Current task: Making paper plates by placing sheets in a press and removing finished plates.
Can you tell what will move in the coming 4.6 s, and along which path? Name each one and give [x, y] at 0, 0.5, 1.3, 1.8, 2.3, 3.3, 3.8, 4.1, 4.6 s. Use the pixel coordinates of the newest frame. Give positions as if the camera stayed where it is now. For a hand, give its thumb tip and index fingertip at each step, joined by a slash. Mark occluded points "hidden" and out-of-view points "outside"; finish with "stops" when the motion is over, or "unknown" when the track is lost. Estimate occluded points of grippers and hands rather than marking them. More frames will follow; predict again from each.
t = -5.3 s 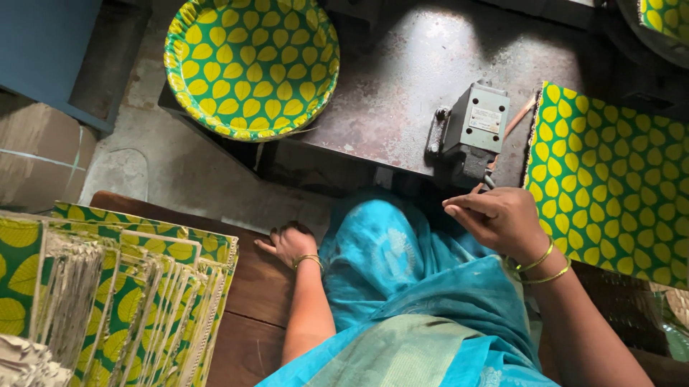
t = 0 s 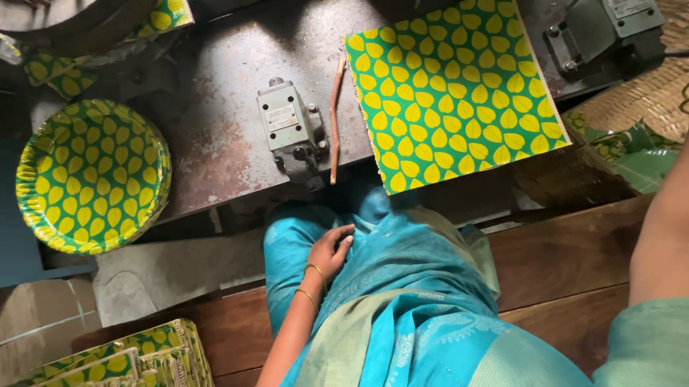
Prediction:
green and yellow leaf-print paper offcut: [170, 16] [170, 16] [170, 16] [170, 16] [170, 16] [170, 16] [205, 7] [198, 18] [221, 105]
left hand: [350, 239]/[351, 227] [347, 241]/[349, 230] [345, 239]/[348, 227] [352, 238]/[354, 226] [270, 263]/[269, 259] [236, 283]/[218, 281] [231, 281]/[227, 278] stops

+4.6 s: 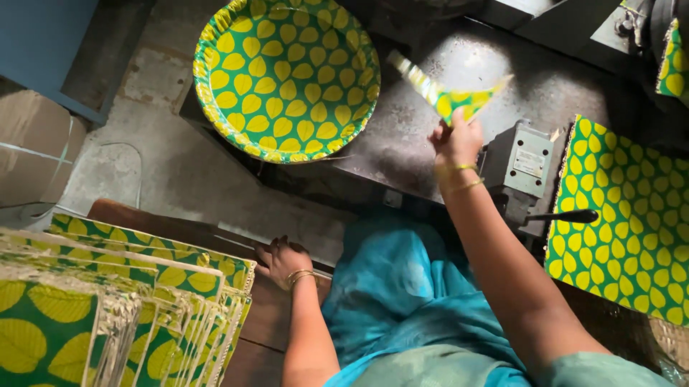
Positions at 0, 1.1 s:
green and yellow leaf-print paper offcut: [454, 101] [434, 126]
left hand: [293, 244]/[286, 236] [313, 13]/[310, 0]
right hand: [464, 105]/[460, 108] [398, 171]/[401, 162]

